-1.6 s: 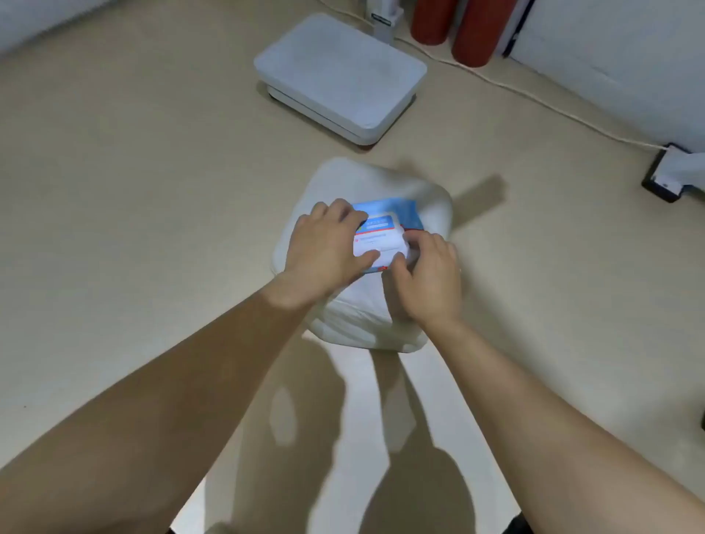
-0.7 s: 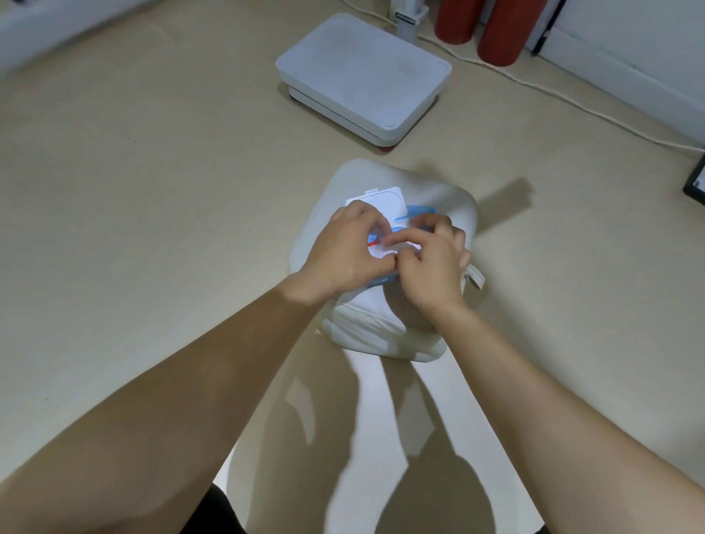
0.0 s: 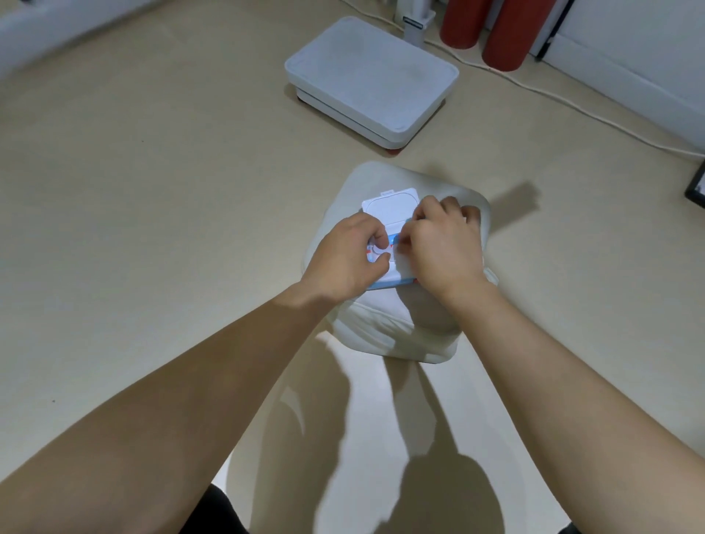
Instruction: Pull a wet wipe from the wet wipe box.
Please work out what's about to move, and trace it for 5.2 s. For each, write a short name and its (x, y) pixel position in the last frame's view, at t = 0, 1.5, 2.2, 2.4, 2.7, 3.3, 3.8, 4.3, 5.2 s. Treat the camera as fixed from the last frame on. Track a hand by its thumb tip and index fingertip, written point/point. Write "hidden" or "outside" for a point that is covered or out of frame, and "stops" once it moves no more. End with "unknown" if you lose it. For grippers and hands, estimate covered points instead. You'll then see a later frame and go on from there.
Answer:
blue and white wet wipe pack with flip lid: (392, 251) (405, 252) (401, 259) (400, 260) (397, 262) (397, 263) (397, 264) (392, 265) (392, 261)
white wet wipe: hidden hidden hidden hidden (396, 244) (400, 245) (407, 244) (391, 236) (393, 225)
left hand: (379, 255)/(380, 249) (398, 237)/(390, 232) (393, 238)/(393, 232) (393, 231)/(390, 230) (382, 232)/(379, 238) (392, 225)/(388, 235) (401, 237)/(399, 244) (379, 224)/(381, 228) (379, 210)/(384, 214)
right hand: (416, 242)/(411, 241) (409, 246)/(409, 238) (401, 246)/(401, 239) (402, 248)/(402, 239) (403, 245)/(403, 238) (403, 248)/(403, 242) (401, 247)/(403, 247) (407, 251)/(403, 243) (405, 237)/(407, 251)

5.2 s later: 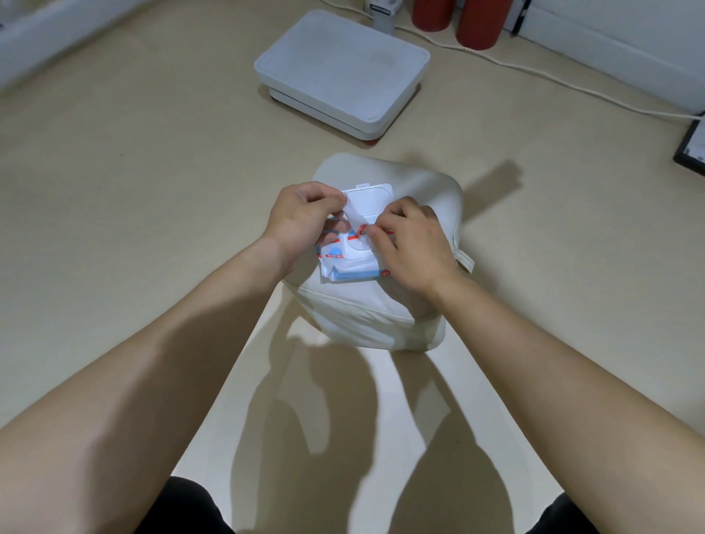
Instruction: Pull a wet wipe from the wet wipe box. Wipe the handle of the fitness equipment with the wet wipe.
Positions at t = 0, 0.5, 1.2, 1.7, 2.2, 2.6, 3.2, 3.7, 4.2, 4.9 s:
white wet wipe: (356, 215) (351, 194) (335, 143) (303, 198) (324, 237) (313, 256) hidden hidden hidden hidden
left hand: (340, 202)/(345, 205) (322, 158)/(330, 162) (309, 132)/(314, 132) (306, 212)/(309, 204) (348, 182)/(347, 212) (348, 189)/(355, 228) unknown
right hand: (371, 226)/(376, 241) (362, 234)/(373, 239) (367, 248)/(369, 242) (376, 231)/(378, 228) (392, 234)/(402, 214) (371, 295)/(382, 245) unknown

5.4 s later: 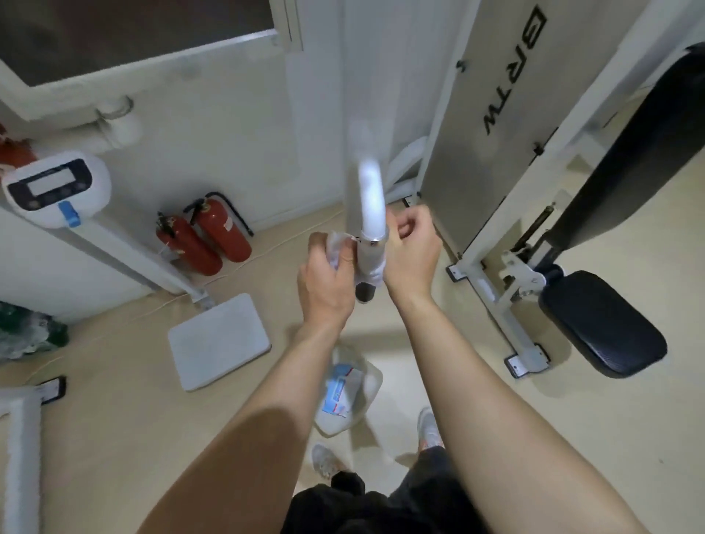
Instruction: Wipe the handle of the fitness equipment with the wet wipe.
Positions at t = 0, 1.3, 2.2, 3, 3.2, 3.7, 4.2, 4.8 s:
white wet wipe: (367, 260) (363, 300) (371, 288) (380, 294) (382, 303) (382, 308) (373, 297) (366, 301)
left hand: (349, 235)/(336, 249) (391, 189)/(373, 223) (418, 192)/(378, 226) (430, 188)/(386, 226) (409, 191)/(368, 223) (418, 192)/(382, 222) (418, 191)/(375, 227) (403, 190)/(360, 215)
right hand: (387, 209)/(396, 230) (350, 283)/(366, 298) (374, 237)/(387, 254) (383, 263)/(391, 275) (369, 299)/(383, 294) (372, 292)/(383, 305) (369, 276)/(381, 288) (358, 289)/(365, 298)

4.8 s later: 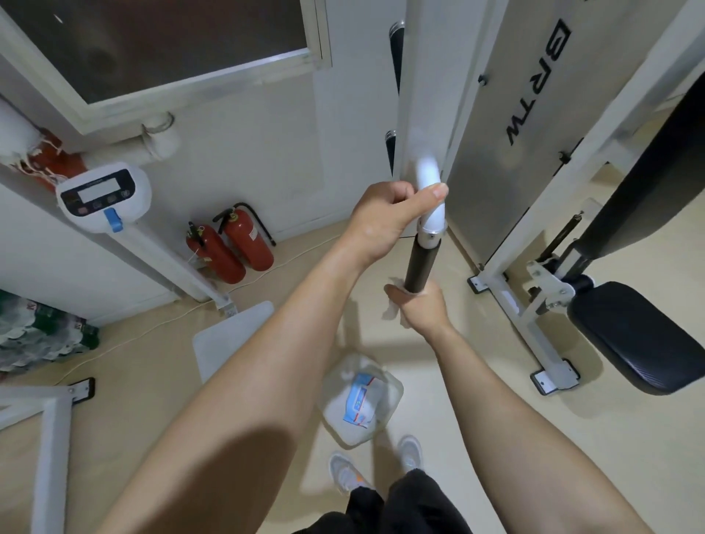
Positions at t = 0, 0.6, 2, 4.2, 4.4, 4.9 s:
white wet wipe: (397, 302) (351, 318) (338, 143) (389, 150) (393, 141) (380, 139)
left hand: (443, 187)/(400, 211) (338, 306)/(336, 301) (370, 110)/(374, 98) (380, 171)/(381, 173) (371, 142)/(392, 158) (370, 133)/(390, 148)
right hand: (389, 289)/(396, 299) (347, 283)/(340, 298) (319, 161)/(318, 160) (378, 150)/(396, 159) (371, 148)/(388, 156) (374, 140)/(379, 140)

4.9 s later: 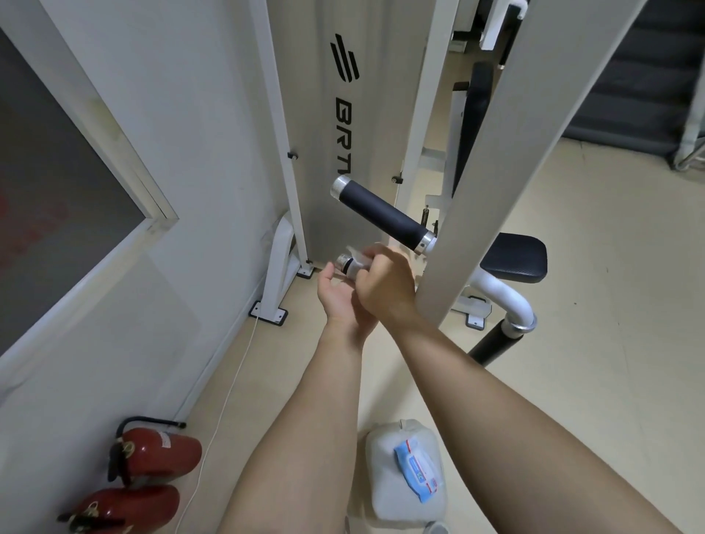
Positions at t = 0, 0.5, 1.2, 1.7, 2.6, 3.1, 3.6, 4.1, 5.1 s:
white wet wipe: (359, 262) (377, 278) (376, 274) (398, 274) (400, 276) (403, 277) (368, 265) (383, 266) (367, 263)
left hand: (338, 262)/(364, 262) (364, 286)/(376, 275) (347, 236)/(365, 252) (386, 245)/(379, 258) (403, 251)/(393, 262) (396, 247)/(390, 262) (358, 231)/(349, 251) (375, 239)/(364, 252) (356, 244)/(362, 250)
right hand: (366, 268)/(363, 264) (377, 320)/(365, 304) (431, 240)/(482, 240) (436, 237)/(489, 238) (433, 235)/(487, 234) (434, 230)/(488, 231) (428, 237)/(484, 244) stops

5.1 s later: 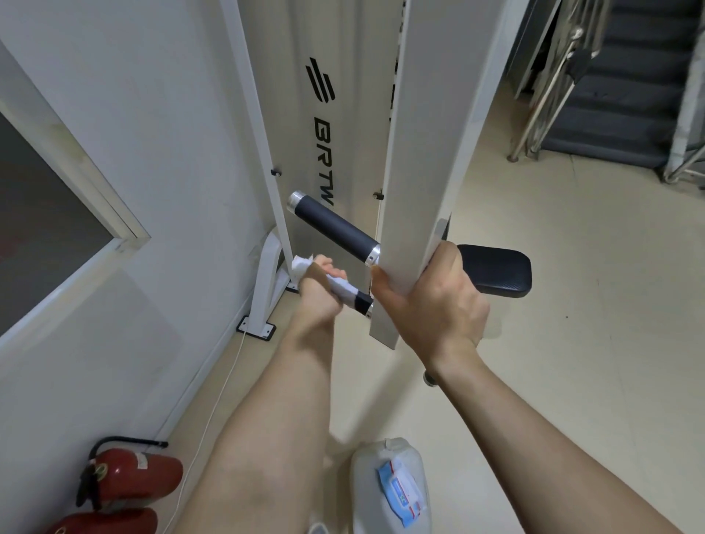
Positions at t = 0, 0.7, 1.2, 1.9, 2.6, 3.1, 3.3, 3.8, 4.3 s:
white wet wipe: (329, 283) (339, 284) (328, 287) (328, 284) (297, 309) (302, 253) (339, 232) (325, 249) (301, 244)
left hand: (320, 264)/(324, 269) (361, 272)/(350, 287) (314, 262)/(329, 262) (300, 280)/(300, 288) (317, 245)/(259, 242) (317, 187)/(331, 175) (358, 177)/(363, 168) (280, 182)/(273, 182) (300, 251)/(296, 244)
right hand: (375, 259)/(433, 265) (373, 262)/(431, 261) (374, 267)/(432, 273) (382, 258)/(437, 258) (334, 275)/(290, 284) (282, 303)/(284, 304) (309, 263)/(315, 277) (320, 311)/(311, 303) (287, 276)/(298, 226)

